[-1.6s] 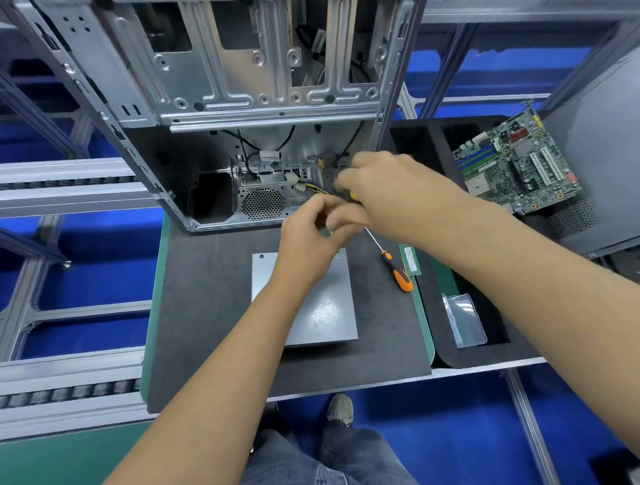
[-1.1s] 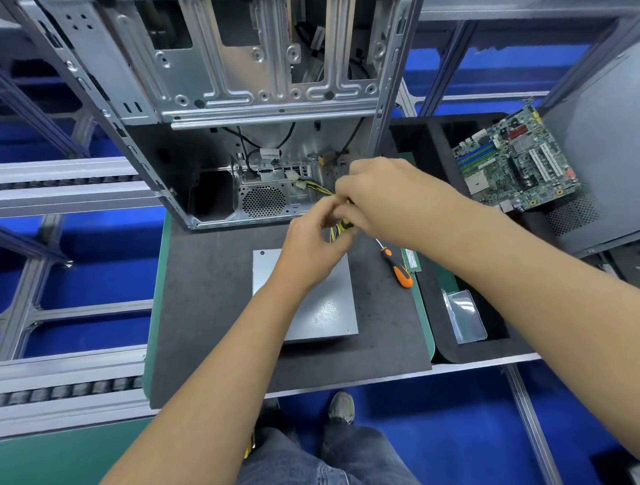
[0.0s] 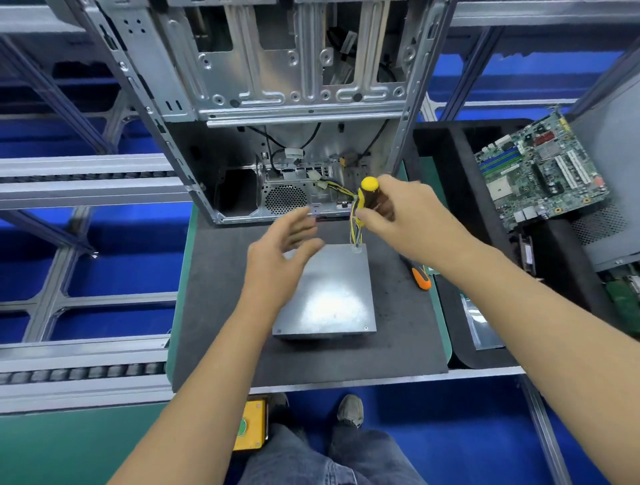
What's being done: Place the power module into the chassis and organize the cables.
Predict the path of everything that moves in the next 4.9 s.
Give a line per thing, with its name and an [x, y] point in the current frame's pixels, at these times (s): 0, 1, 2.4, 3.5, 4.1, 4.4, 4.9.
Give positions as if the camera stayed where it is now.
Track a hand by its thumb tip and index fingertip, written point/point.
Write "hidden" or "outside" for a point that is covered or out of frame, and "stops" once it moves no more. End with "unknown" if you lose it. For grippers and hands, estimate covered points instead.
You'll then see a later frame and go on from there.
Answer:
yellow and black screwdriver: [368, 194] [337, 289] [260, 310] [256, 280] [266, 297] [260, 303] [260, 302]
left hand: [319, 244]/[312, 211] [277, 335]/[277, 326] [278, 334]/[277, 327] [290, 302]/[266, 290] [288, 307]/[278, 287] [287, 311]/[267, 299] [273, 306]/[278, 299]
right hand: [358, 209]/[373, 208] [336, 283]/[334, 287] [264, 309]/[247, 296] [240, 300]/[269, 274] [271, 280]/[266, 275] [258, 309]/[244, 289] [263, 306]/[243, 288]

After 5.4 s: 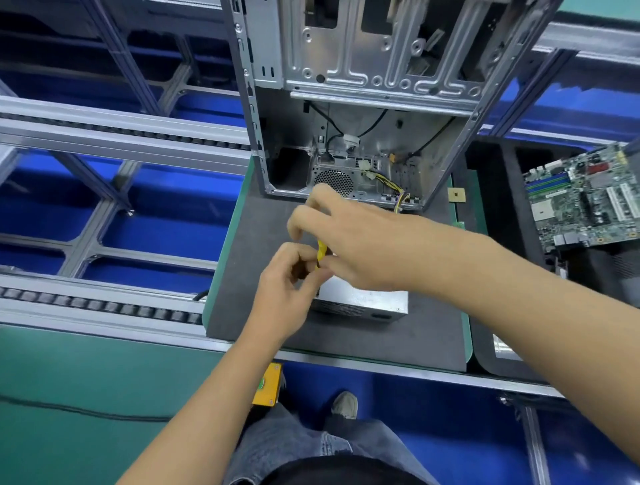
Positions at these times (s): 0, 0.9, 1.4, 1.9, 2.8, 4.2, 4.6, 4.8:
gray power supply box: [362, 297] [362, 297] [362, 297] [362, 297] [372, 235] [313, 241] stops
yellow and black screwdriver: [322, 254] [321, 250] [316, 256] [343, 271] [440, 254] [311, 362] [367, 311] [393, 289]
orange and black screwdriver: [441, 237] [441, 237] [441, 237] [441, 237] [441, 237] [289, 408] [355, 363] [386, 336]
left hand: [325, 269]/[322, 264] [325, 263]/[327, 256] [321, 269]/[320, 256] [355, 284]/[348, 275] [363, 271]/[357, 242] [263, 386]/[245, 380] [321, 310]/[335, 320] [375, 291]/[391, 297]
right hand: [319, 262]/[307, 243] [314, 259]/[320, 230] [315, 255]/[300, 243] [343, 262]/[342, 252] [445, 260]/[460, 270] [287, 382]/[292, 385] [354, 319]/[335, 325] [382, 293]/[359, 293]

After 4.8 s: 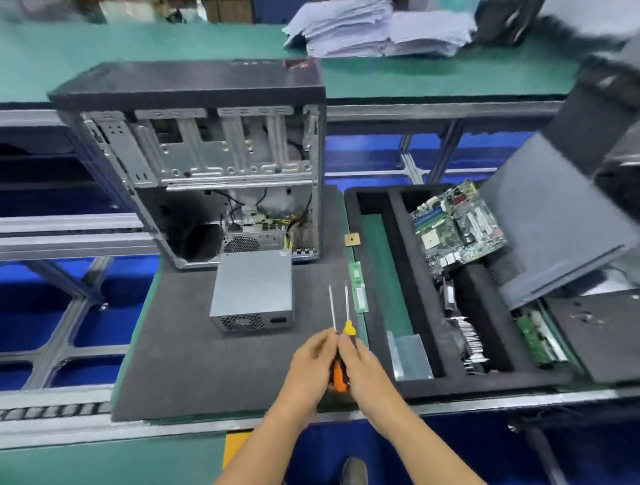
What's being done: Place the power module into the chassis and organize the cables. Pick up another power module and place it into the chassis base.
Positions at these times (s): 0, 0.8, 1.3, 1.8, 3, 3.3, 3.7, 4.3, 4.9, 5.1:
yellow and black screwdriver: [349, 328] [363, 307] [374, 324] [372, 333] [349, 331] [339, 335] [323, 337] [293, 339] stops
orange and black screwdriver: [338, 368] [355, 342] [367, 358] [369, 369] [342, 365] [333, 369] [317, 371] [288, 373] [287, 376] [292, 354]
left hand: [335, 332]/[350, 335] [345, 316]/[358, 312] [358, 327]/[368, 323] [363, 331]/[374, 343] [338, 330]/[352, 327] [328, 331]/[342, 330] [313, 332]/[327, 336] [285, 336]/[299, 340] [287, 341]/[291, 339] [302, 341]/[307, 341]
right hand: [339, 333]/[323, 337] [351, 315]/[339, 317] [361, 334]/[350, 330] [364, 345]/[354, 337] [341, 341]/[332, 338] [330, 347]/[324, 342] [314, 350]/[308, 347] [292, 349]/[282, 350] [282, 354]/[280, 344] [288, 369]/[300, 327]

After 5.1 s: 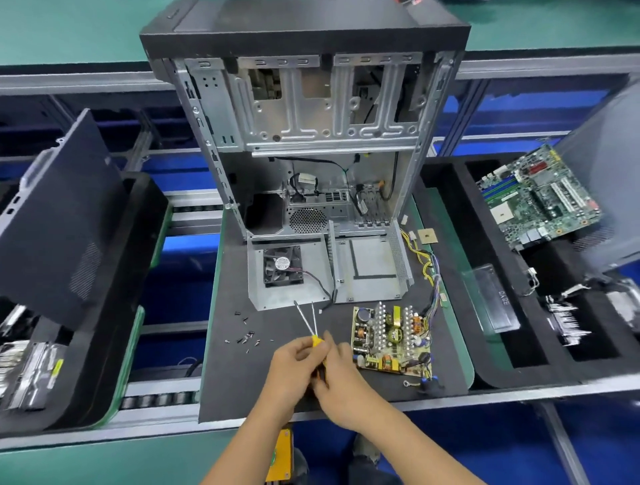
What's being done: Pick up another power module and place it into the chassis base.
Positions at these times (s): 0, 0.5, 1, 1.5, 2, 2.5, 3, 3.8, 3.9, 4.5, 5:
yellow and black screwdriver: [317, 341] [317, 342] [329, 340] [343, 338] [362, 336] stops
orange and black screwdriver: [316, 360] [310, 336] hidden hidden hidden [342, 343] stops
power module circuit board with cables: [391, 340] [387, 339] [404, 343] [430, 277] [456, 277] [459, 280] [401, 316] [387, 336] [389, 328] [427, 243] [408, 277]
U-shaped metal base tray: [369, 264] [369, 264] [369, 264] [370, 266] [378, 265] [392, 307] [400, 345] [395, 347] [397, 348] [399, 329] [381, 309]
left hand: [326, 344]/[330, 342] [315, 338]/[299, 345] [338, 322]/[339, 314] [343, 273]/[332, 264] [344, 276]/[331, 282] [361, 322]/[359, 297] [365, 319]/[380, 298] [363, 322]/[370, 306] [362, 319]/[374, 307] [350, 318]/[354, 311] [360, 311]/[348, 285]
right hand: [311, 374]/[321, 326] [400, 333]/[423, 318] [434, 330]/[431, 321] [466, 257]/[459, 240] [493, 262]/[489, 248] [497, 263]/[490, 246] [433, 290]/[423, 274] [411, 311]/[400, 307] [421, 302]/[409, 293] [464, 237]/[466, 234] [446, 275]/[445, 262]

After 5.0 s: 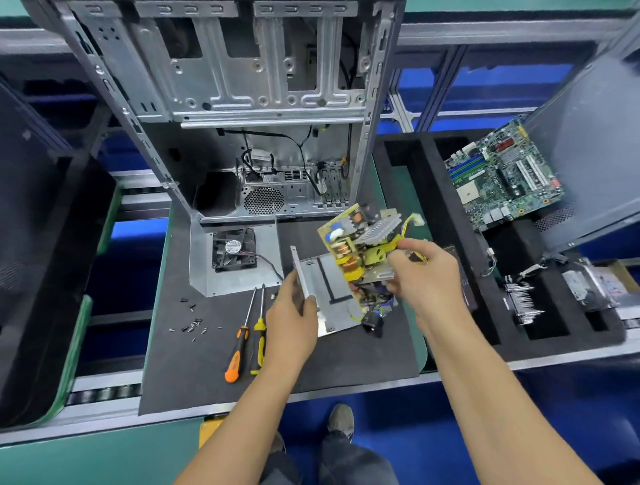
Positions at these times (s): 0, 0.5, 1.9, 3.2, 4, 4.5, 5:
power module circuit board with cables: [362, 258] [336, 275] [339, 289] [347, 284] [344, 282] [343, 288] [343, 288]
U-shaped metal base tray: [330, 293] [310, 307] [329, 288] [343, 286] [342, 284] [340, 288] [341, 291]
left hand: [308, 296]/[297, 269] [307, 299]/[303, 279] [317, 310]/[302, 311] [306, 313]/[307, 305] [314, 318]/[321, 302] [313, 302]/[298, 288] [344, 322]/[305, 289]
right hand: [393, 256]/[394, 243] [362, 279]/[368, 268] [375, 300]/[363, 287] [340, 329]/[328, 311] [335, 323]/[319, 306] [387, 306]/[404, 293] [396, 280]/[393, 273]

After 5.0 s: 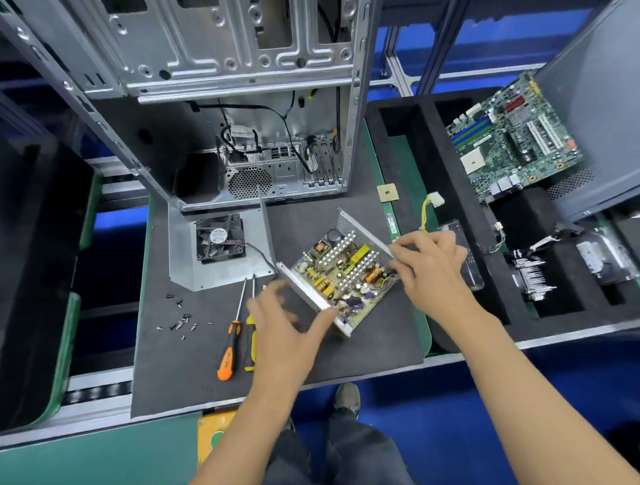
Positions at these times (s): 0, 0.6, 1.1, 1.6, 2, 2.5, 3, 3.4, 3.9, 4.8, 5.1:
handful of small screws: [181, 324] [181, 324] [181, 324] [181, 324] [181, 324] [176, 326] [167, 345] [159, 361] [148, 359] hidden hidden
left hand: [340, 313]/[296, 278] [334, 322]/[338, 317] [176, 334]/[183, 324] [155, 342]/[158, 334] [154, 341]/[156, 333] [124, 334]/[157, 335] [127, 330]/[169, 330] [127, 334]/[162, 336] [104, 338]/[150, 336] [154, 349]/[150, 341] [146, 344]/[151, 342]
right hand: [396, 263]/[393, 256] [369, 236]/[352, 232] [288, 288]/[283, 280] [203, 319]/[208, 312] [199, 331]/[198, 329] [177, 321]/[177, 320] [168, 327]/[166, 329] [181, 321]/[182, 316] [163, 323]/[162, 315] [209, 314]/[215, 304] [219, 303]/[217, 303]

